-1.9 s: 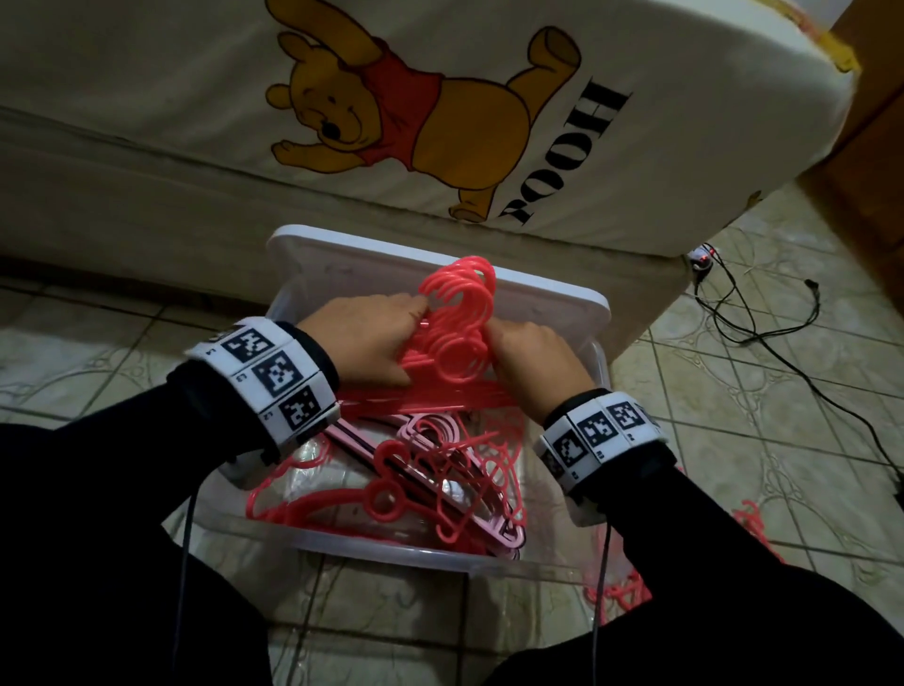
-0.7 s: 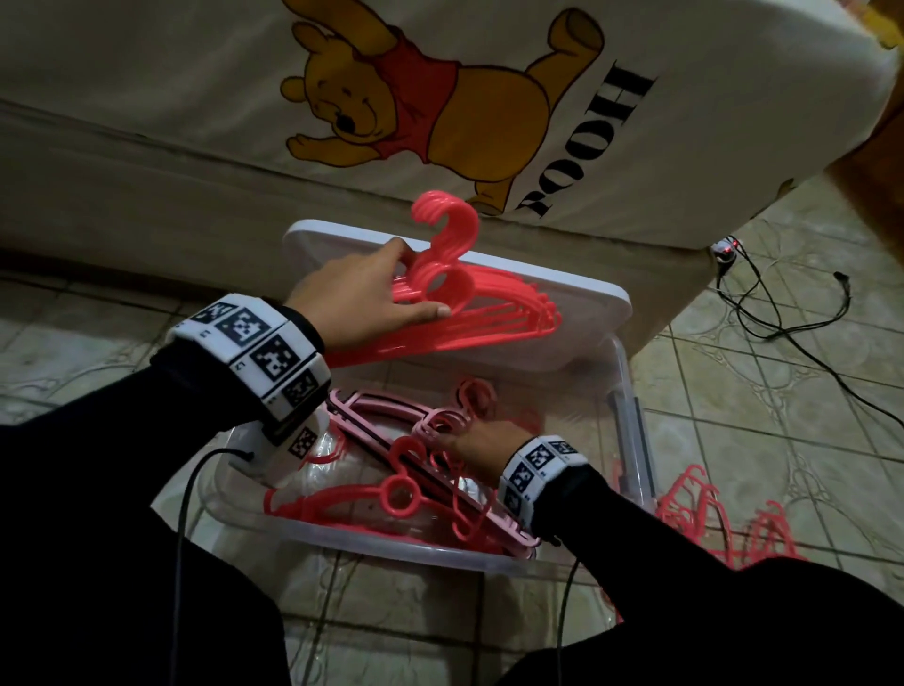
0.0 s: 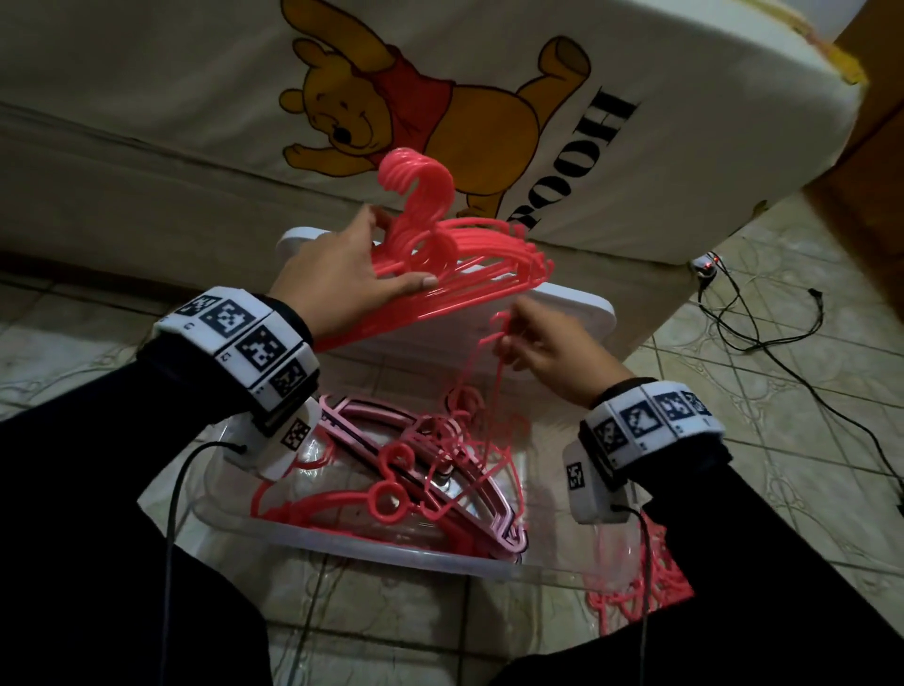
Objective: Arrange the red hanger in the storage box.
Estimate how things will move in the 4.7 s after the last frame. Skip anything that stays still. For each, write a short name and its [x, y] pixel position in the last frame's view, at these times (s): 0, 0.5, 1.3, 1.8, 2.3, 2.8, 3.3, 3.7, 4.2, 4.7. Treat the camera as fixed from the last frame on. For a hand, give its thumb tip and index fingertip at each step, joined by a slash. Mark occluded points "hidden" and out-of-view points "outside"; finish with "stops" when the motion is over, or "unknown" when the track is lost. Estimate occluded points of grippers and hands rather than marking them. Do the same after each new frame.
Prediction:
stack of red hangers: [428, 266] [423, 252] [448, 280] [440, 287] [433, 282] [443, 288] [448, 298] [437, 273] [438, 289] [453, 310]
thin red hanger: [473, 421] [475, 309] [462, 301] hidden hidden hidden hidden hidden hidden hidden
thin red hanger: [459, 464] [459, 464] [459, 464] [450, 460] [452, 433] [468, 374] [485, 355] [479, 322] [455, 317] [467, 317]
left hand: [440, 277]/[399, 234] [445, 265]/[394, 230] [440, 308]/[422, 269] [425, 308]/[413, 263] [452, 322]/[409, 260] [470, 332]/[421, 268] [457, 328]/[425, 277] [442, 293]/[414, 242] [455, 323]/[416, 263] [457, 338]/[430, 275]
right hand: [506, 340]/[506, 334] [579, 282]/[587, 280] [538, 311]/[532, 310] [455, 445]/[447, 438] [453, 434]/[447, 431] [484, 346]/[481, 341] [503, 333]/[517, 322] [531, 344]/[534, 338] [511, 338]/[506, 332] [508, 307]/[518, 299]

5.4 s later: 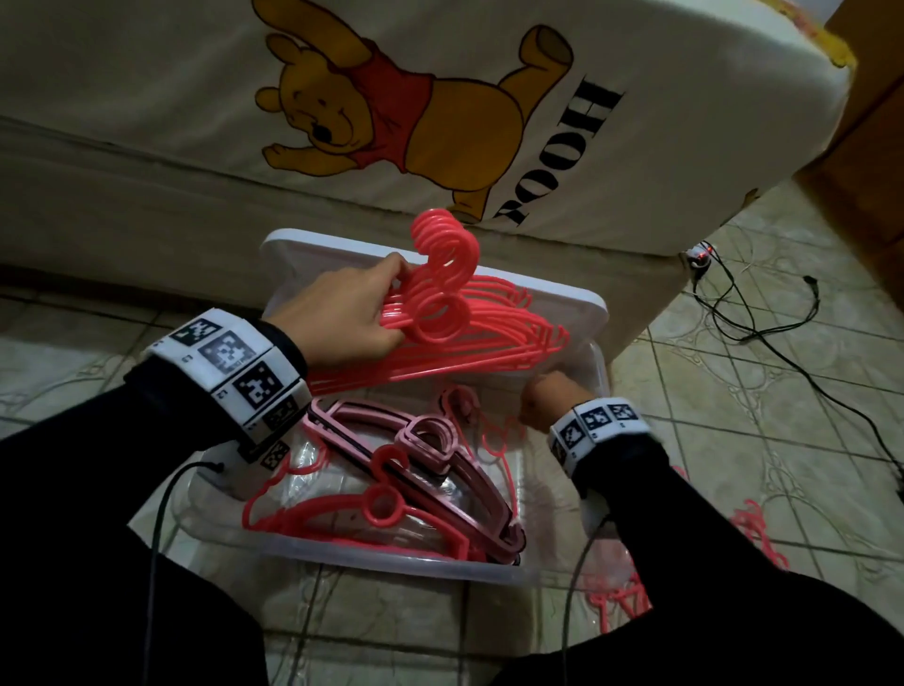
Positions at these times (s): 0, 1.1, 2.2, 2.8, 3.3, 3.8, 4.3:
stack of red hangers: [438, 322] [436, 342] [419, 283] [433, 315] [449, 324] [447, 347] [437, 360]
thin red hanger: [500, 450] [493, 422] [414, 351] [435, 330] hidden hidden hidden
left hand: [410, 333]/[413, 290] [410, 354]/[413, 307] [432, 318]/[395, 252] [423, 357]/[413, 276] [412, 352]/[432, 295] [421, 357]/[417, 324] [411, 377]/[434, 342]
right hand: [520, 411]/[524, 407] [499, 434]/[495, 431] [469, 339]/[465, 341] [429, 316]/[433, 318] [483, 338]/[489, 251] [473, 348]/[474, 329] [468, 341]/[462, 331]

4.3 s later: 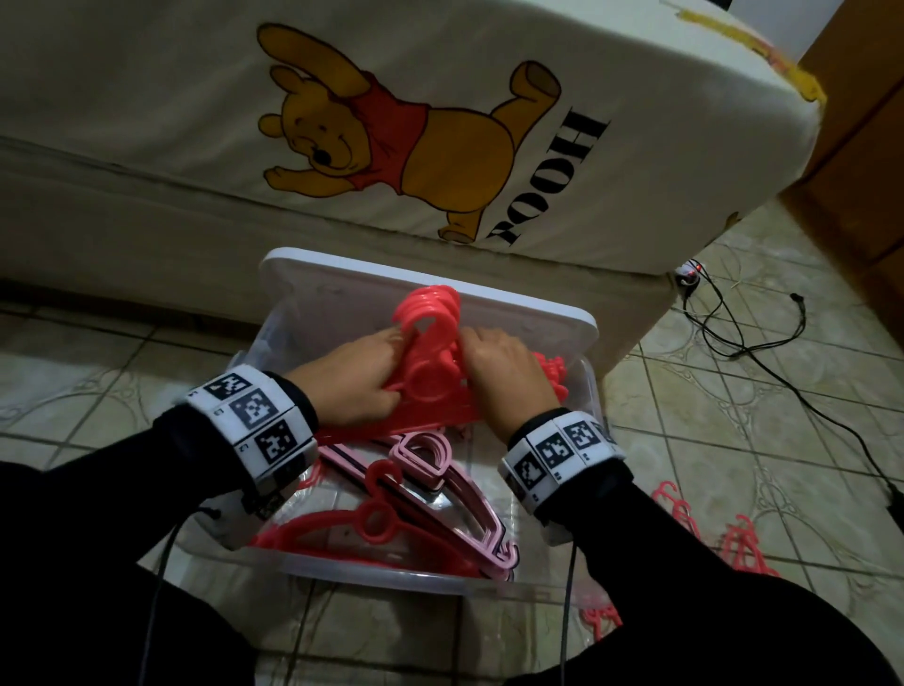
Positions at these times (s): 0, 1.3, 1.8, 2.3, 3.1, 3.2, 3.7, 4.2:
stack of red hangers: [431, 376] [388, 320] [396, 331] [396, 319] [423, 307] [424, 318] [425, 324] [438, 350]
thin red hanger: [304, 478] [257, 454] [264, 458] [312, 446] [412, 361] [434, 354] [455, 383] [441, 364]
left hand: [405, 393]/[428, 358] [332, 310]/[330, 289] [341, 320]/[344, 296] [339, 306]/[347, 281] [363, 309]/[367, 288] [372, 320]/[376, 301] [421, 369]/[389, 313] [447, 381]/[407, 324]
right hand: [461, 357]/[455, 347] [288, 480]/[264, 486] [291, 496]/[290, 494] [303, 428]/[304, 420] [463, 347]/[466, 341] [478, 340]/[481, 338] [506, 353]/[508, 347] [473, 344]/[477, 341]

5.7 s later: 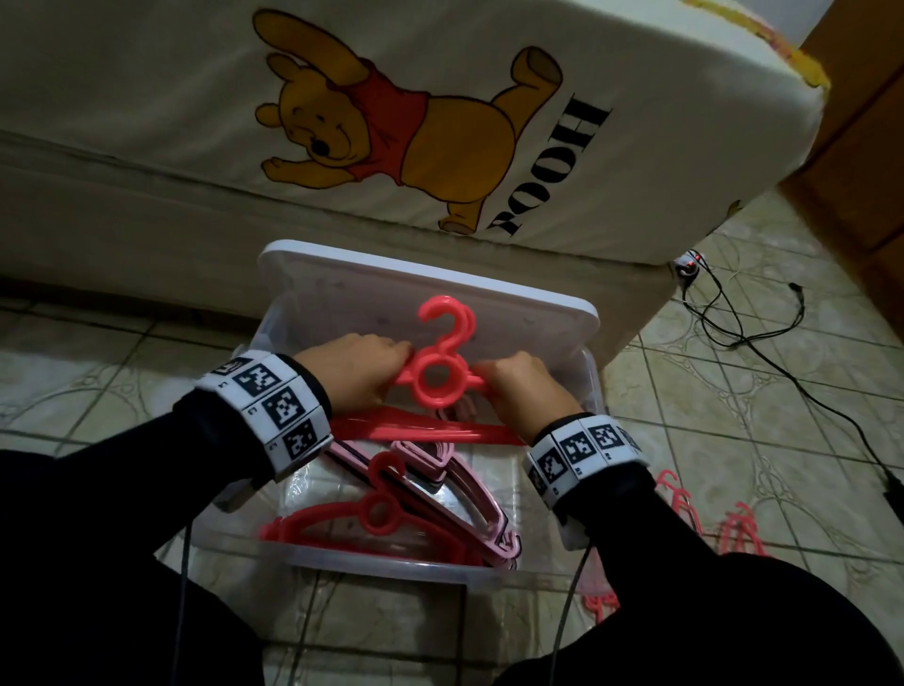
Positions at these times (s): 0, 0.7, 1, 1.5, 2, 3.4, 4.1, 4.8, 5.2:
stack of red hangers: [438, 385] [462, 390] [470, 406] [466, 433] [481, 436] stops
left hand: [401, 391]/[404, 365] [388, 396]/[401, 373] [412, 391]/[413, 382] [410, 374]/[393, 397] [439, 366]/[433, 391] [397, 442]/[391, 432] [433, 401]/[433, 403] [458, 363]/[449, 386] [456, 375]/[441, 378]
right hand: [485, 392]/[474, 390] [501, 399]/[496, 402] [500, 414]/[499, 412] [497, 456]/[512, 457] [502, 442]/[507, 429] [460, 463]/[503, 457] [469, 447]/[510, 450] [473, 443]/[518, 418] [476, 451]/[509, 447]

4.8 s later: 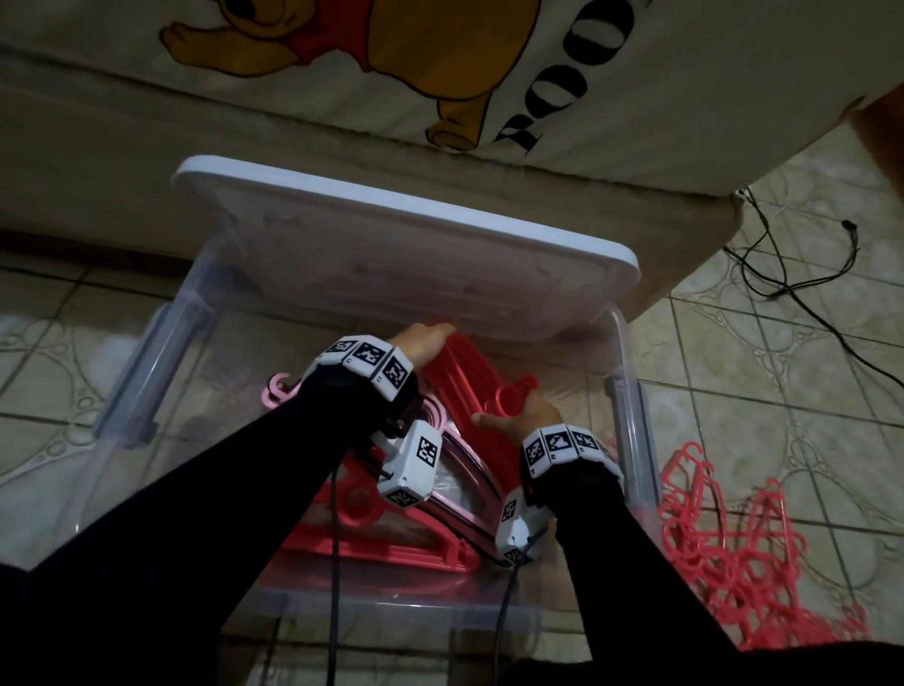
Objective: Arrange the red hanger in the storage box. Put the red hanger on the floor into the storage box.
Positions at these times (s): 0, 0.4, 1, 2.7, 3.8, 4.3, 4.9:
tangled pile of red hangers: [737, 566] [737, 566] [737, 566] [698, 600] [691, 611] stops
left hand: [453, 323]/[443, 350] [451, 339]/[433, 340] [614, 249]/[612, 266] [692, 578]/[644, 509] stops
right hand: [471, 417]/[525, 385] [474, 426]/[514, 421] [683, 289]/[705, 300] [759, 653]/[783, 646] outside outside outside

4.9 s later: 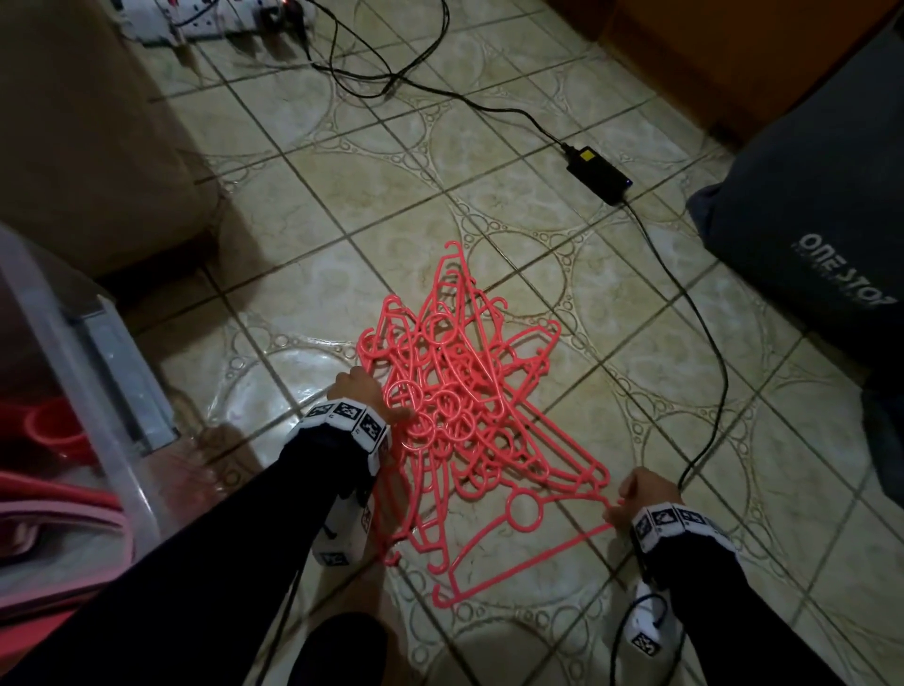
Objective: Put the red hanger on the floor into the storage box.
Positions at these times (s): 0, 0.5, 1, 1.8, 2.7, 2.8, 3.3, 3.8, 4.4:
tangled pile of red hangers: [459, 421] [459, 416] [464, 406] [468, 420] [464, 415] [463, 410] [478, 271] hidden hidden
left hand: [413, 410]/[360, 381] [410, 415]/[362, 377] [442, 409]/[373, 377] [468, 426]/[421, 417] [465, 420]/[424, 399] [463, 420]/[425, 397] [488, 281]/[428, 263] unknown
right hand: [607, 517]/[626, 499] [580, 403]/[595, 392] [510, 381]/[551, 407] [467, 418]/[520, 428] [452, 423]/[491, 417] [447, 419]/[490, 406] [471, 271]/[521, 251] unknown

